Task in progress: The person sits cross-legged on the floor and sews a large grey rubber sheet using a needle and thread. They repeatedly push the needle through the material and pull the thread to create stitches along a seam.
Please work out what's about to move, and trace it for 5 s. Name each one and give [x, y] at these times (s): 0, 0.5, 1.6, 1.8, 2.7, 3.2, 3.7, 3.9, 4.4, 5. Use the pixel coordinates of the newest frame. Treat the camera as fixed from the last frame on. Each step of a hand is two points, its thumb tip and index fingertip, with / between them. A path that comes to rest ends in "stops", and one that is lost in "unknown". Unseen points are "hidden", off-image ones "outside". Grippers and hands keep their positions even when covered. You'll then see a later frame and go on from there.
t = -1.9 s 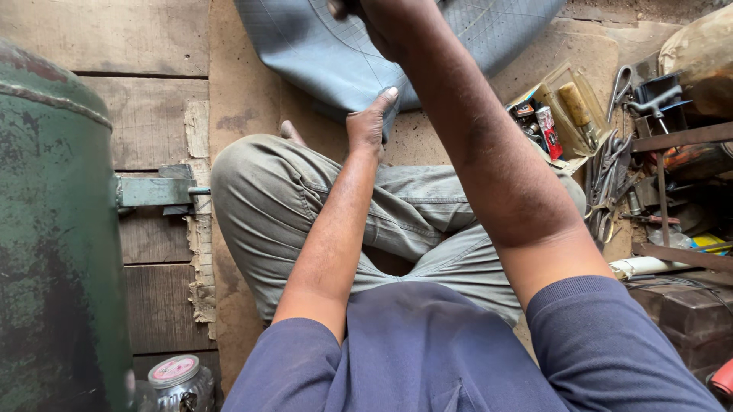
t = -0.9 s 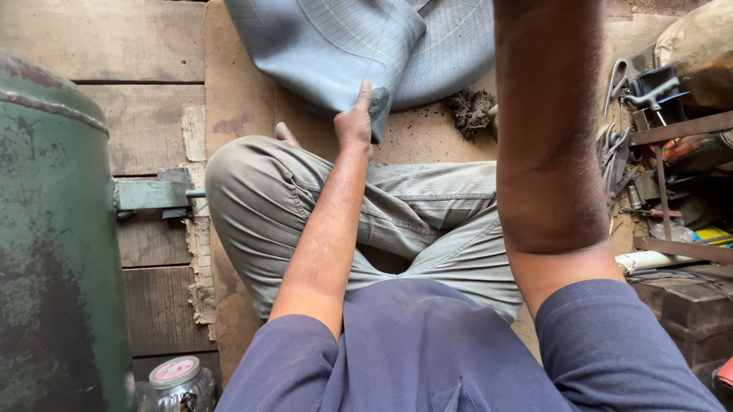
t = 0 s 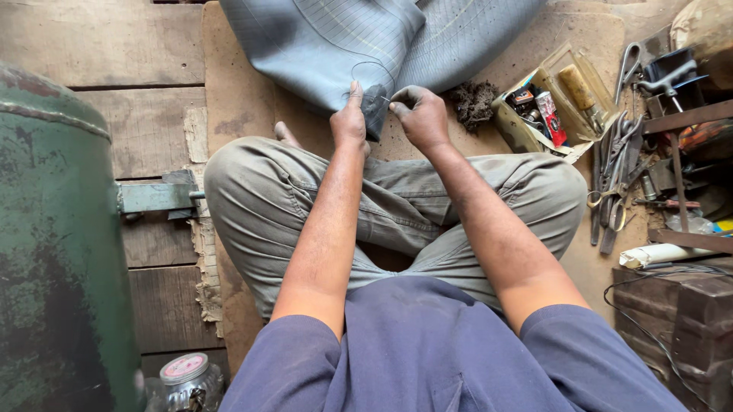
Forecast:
grey rubber inner tube sheet: [372, 46] [374, 47] [372, 49] [372, 50] [347, 46] [341, 49] [344, 46] [345, 47] [357, 48] [370, 46]
sewing needle with thread: [386, 100] [388, 97] [386, 94] [386, 94] [363, 90] [362, 94] [363, 94] [366, 95] [373, 72] [388, 100]
left hand: [356, 81]/[365, 94] [356, 102]/[360, 101] [362, 114]/[357, 105] [363, 115]/[357, 105] [371, 112]/[357, 104] [366, 115]/[359, 109] [365, 114]/[359, 110] [365, 115]/[359, 111] [364, 114]/[357, 108] [363, 104]/[359, 105]
right hand: [393, 103]/[394, 101] [393, 99]/[397, 98] [393, 99]/[395, 98] [392, 98]/[395, 97] [365, 85]/[360, 84] [362, 89]/[363, 84] [365, 90]/[364, 85] [370, 91]/[365, 88] [377, 77]/[377, 70] [392, 108]/[396, 109]

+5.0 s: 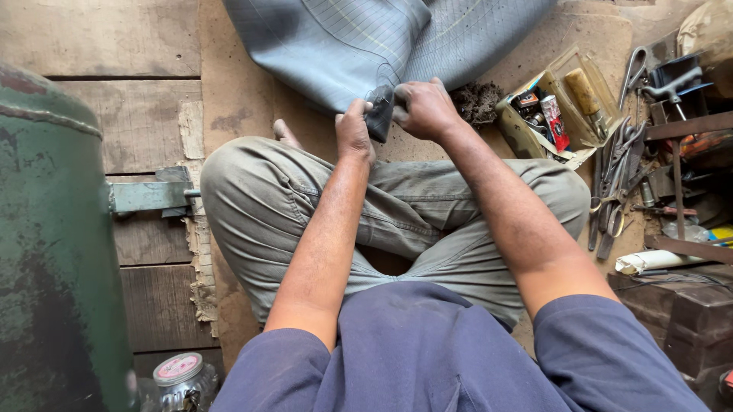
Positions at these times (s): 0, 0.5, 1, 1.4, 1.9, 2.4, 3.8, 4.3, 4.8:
grey rubber inner tube sheet: [376, 44] [376, 45] [377, 42] [390, 47] [388, 49] [389, 42] stops
sewing needle with thread: [393, 101] [404, 70] [519, 71] [484, 75] [486, 75] [445, 82] [374, 127] [404, 103] [424, 78]
left hand: [367, 104]/[363, 104] [367, 102]/[363, 104] [358, 103]/[310, 105] [356, 103]/[364, 101] [356, 110]/[365, 115] [381, 84]/[377, 81] [377, 52]/[369, 9] [366, 53]/[355, 11] [379, 56]/[376, 27]
right hand: [397, 109]/[401, 110] [417, 62]/[416, 64] [542, 44]/[538, 47] [491, 58]/[491, 57] [493, 55]/[494, 56] [454, 75]/[446, 72] [376, 129]/[389, 122] [408, 99]/[406, 106] [428, 74]/[423, 87]

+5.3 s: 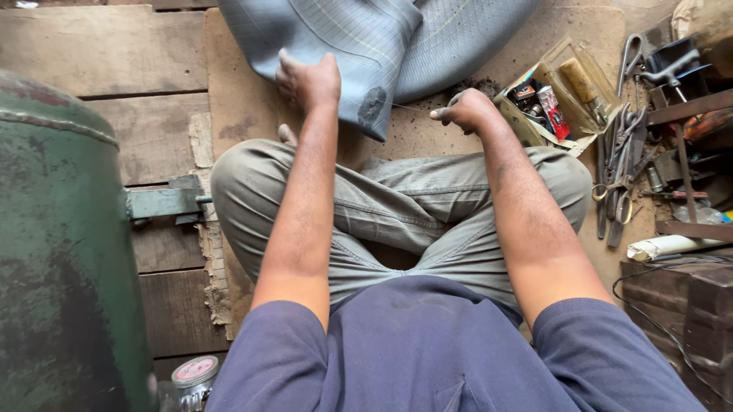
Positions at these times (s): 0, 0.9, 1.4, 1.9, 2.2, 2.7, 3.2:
sewing needle with thread: [426, 111] [420, 111] [422, 109] [504, 77] [527, 81] [440, 83] [382, 88]
left hand: [328, 64]/[278, 53] [353, 96]/[353, 101] [351, 96]/[350, 99] [352, 96]/[352, 97] [351, 94]/[354, 100] [349, 94]/[354, 98] [351, 96]/[350, 104]
right hand: [429, 115]/[448, 122] [423, 117]/[452, 125] [426, 114]/[450, 123] [534, 58]/[528, 50] [556, 74]/[552, 54] [460, 77]/[454, 53] [393, 84]/[393, 54]

